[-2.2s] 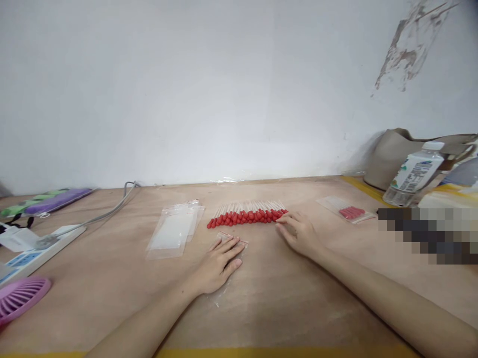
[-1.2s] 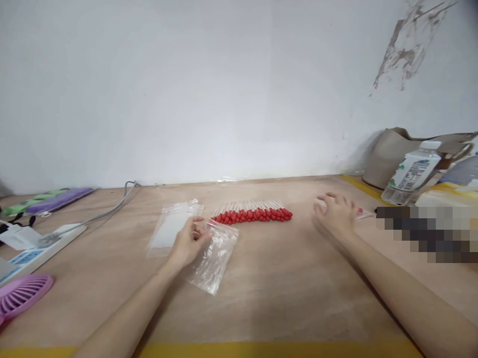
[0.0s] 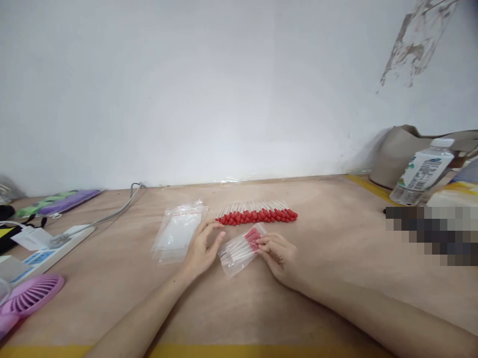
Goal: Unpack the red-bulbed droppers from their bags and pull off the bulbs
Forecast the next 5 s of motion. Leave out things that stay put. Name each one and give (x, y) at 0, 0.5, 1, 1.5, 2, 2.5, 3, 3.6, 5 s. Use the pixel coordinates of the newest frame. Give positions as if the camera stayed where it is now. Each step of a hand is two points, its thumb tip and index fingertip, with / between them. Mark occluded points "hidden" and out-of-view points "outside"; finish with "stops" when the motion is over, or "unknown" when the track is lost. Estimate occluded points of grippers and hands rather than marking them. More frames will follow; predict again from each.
clear zip bag: (243, 250) (249, 261) (250, 265) (249, 269) (251, 269) (249, 270) (245, 258) (249, 256) (251, 257)
bunch of red-bulbed droppers: hidden hidden hidden hidden hidden hidden hidden (252, 250) (270, 243)
left hand: (222, 232)/(225, 229) (250, 271)/(256, 247) (251, 269)/(258, 248) (259, 256)/(267, 259) (260, 258)/(260, 261) (260, 259)/(255, 263) (246, 243)/(255, 244) (250, 266)/(252, 239) (251, 265)/(254, 242)
right hand: (262, 253)/(255, 254) (271, 246)/(272, 250) (268, 256)/(264, 261) (271, 263)/(265, 268) (269, 260)/(270, 266) (267, 258)/(272, 266) (271, 250)/(263, 249) (262, 251)/(260, 248) (273, 236)/(273, 241)

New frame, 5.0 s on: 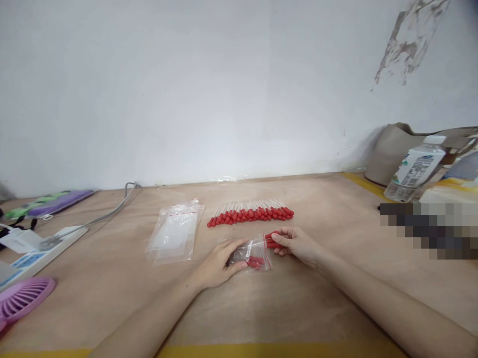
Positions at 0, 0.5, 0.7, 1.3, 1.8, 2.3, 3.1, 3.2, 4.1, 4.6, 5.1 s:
bunch of red-bulbed droppers: (266, 242) (282, 207) (239, 224) (210, 210) (211, 211) hidden hidden hidden hidden hidden hidden
bunch of red-bulbed droppers: (249, 263) (249, 263) (249, 263) (249, 263) (249, 263) (249, 263) (249, 263) (249, 263) (252, 264) (273, 254) (285, 251)
left hand: (247, 264)/(250, 240) (243, 241)/(249, 239) (243, 223)/(247, 232) (221, 209)/(215, 211) (224, 211)/(213, 212) unknown
right hand: (269, 234)/(269, 239) (289, 211)/(284, 208) (245, 240)/(238, 238) (282, 246)/(277, 240) (281, 246)/(276, 240) (281, 247)/(276, 242) (280, 248)/(277, 249) (279, 249)/(278, 253) (259, 276)/(259, 268) (285, 260)/(276, 253) (292, 256)/(288, 247)

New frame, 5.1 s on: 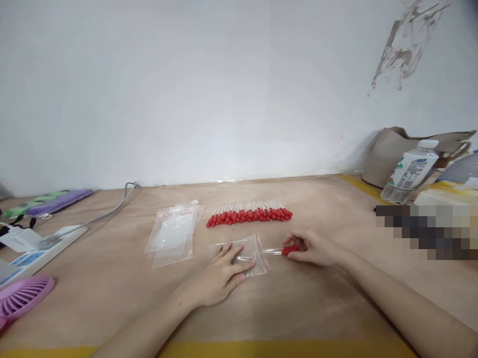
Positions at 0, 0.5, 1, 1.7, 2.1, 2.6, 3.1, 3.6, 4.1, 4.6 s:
clear zip bag: (243, 258) (240, 257) (239, 256) (238, 256) (238, 256) (242, 256) (220, 237) (177, 232) (169, 234) (169, 234)
bunch of red-bulbed droppers: (284, 251) (303, 204) (269, 204) (291, 199) (291, 211) (287, 212) (290, 213) (290, 213) hidden hidden
left hand: (244, 278)/(255, 261) (260, 281)/(271, 258) (260, 281)/(269, 255) unknown
right hand: (290, 255)/(287, 247) (313, 211)/(313, 211) (270, 206)/(268, 209) (297, 204)/(293, 201) (295, 212)/(292, 214) (287, 219)/(283, 217) (263, 267)/(251, 251) (263, 264)/(254, 247) (266, 255)/(259, 236) (267, 254)/(259, 236)

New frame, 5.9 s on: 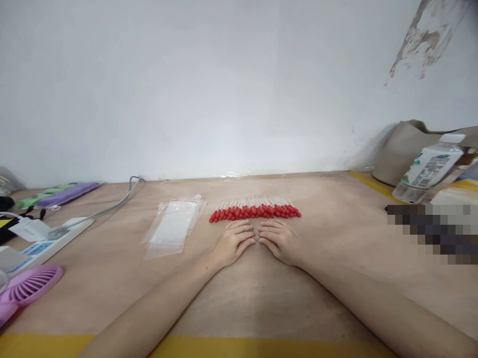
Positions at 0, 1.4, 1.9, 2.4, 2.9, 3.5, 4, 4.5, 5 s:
red dropper bulb: hidden (249, 240) (245, 243) (227, 229) (220, 229) stops
clear glass dropper tube: hidden (257, 240) (255, 243) (257, 229) (263, 226) (264, 229) stops
left hand: (254, 240)/(258, 234) (250, 242)/(256, 244) (247, 244)/(253, 247) (226, 232)/(230, 231) (222, 229)/(223, 232) (223, 233)/(230, 226) (225, 234)/(225, 222) (227, 229)/(224, 220) (251, 211)/(245, 212)
right hand: (262, 240)/(254, 235) (261, 245)/(257, 248) (264, 246)/(256, 245) (269, 234)/(261, 227) (267, 231)/(267, 235) (262, 236)/(259, 238) (264, 239)/(259, 237) (268, 234)/(263, 233) (279, 229)/(274, 229)

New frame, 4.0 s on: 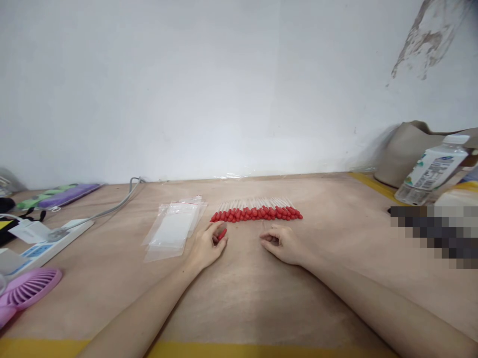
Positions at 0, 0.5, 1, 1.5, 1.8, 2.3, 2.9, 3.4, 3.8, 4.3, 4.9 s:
red dropper bulb: hidden hidden hidden (234, 213) (247, 238) (252, 246) (253, 249) (254, 251) (255, 253) (253, 254) (209, 231)
clear glass dropper tube: hidden hidden hidden hidden (258, 230) (265, 247) (263, 249) (261, 252) (264, 253) (264, 253) (273, 227)
left hand: (225, 236)/(226, 224) (228, 231)/(225, 222) (253, 213)/(246, 214) (241, 210)/(239, 215) (241, 242)/(241, 239) (250, 255)/(253, 239) (257, 252)/(262, 244) (256, 254)/(262, 249) (255, 253)/(261, 250) (254, 254)/(258, 253) (218, 225)/(218, 218)
right hand: (265, 242)/(260, 239) (269, 236)/(265, 236) (280, 232)/(275, 232) (281, 231)/(274, 230) (273, 241)/(269, 219) (268, 250)/(262, 245) (263, 253)/(256, 245) (263, 254)/(258, 254) (266, 255)/(258, 252) (270, 255)/(260, 252) (281, 232)/(274, 230)

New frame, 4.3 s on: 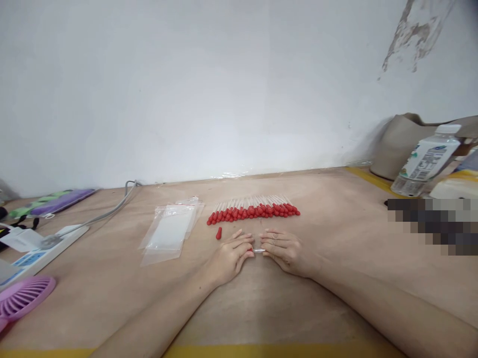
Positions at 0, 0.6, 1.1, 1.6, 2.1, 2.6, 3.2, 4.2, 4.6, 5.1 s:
red dropper bulb: (250, 252) (205, 231) (208, 232) (218, 236) stops
clear glass dropper tube: (261, 251) (270, 224) (268, 230) (259, 231) stops
red-bulbed glass dropper: hidden hidden hidden hidden hidden (249, 208) (253, 243) (258, 250) (259, 252) (261, 254)
left hand: (252, 253)/(256, 251) (215, 224)/(215, 218) (219, 226)/(214, 226) (220, 224)/(217, 225) (231, 223)/(230, 223) (258, 208)/(249, 210) (243, 244)/(241, 244) (256, 254)/(262, 248) (255, 256)/(261, 254) (255, 257)/(259, 258)
right hand: (268, 253)/(258, 250) (279, 229)/(271, 228) (271, 235)/(267, 231) (261, 242)/(259, 231) (262, 243)/(260, 228) (271, 230)/(270, 232) (269, 248)/(264, 225) (263, 253)/(255, 251) (265, 256)/(260, 257) (266, 258)/(262, 257)

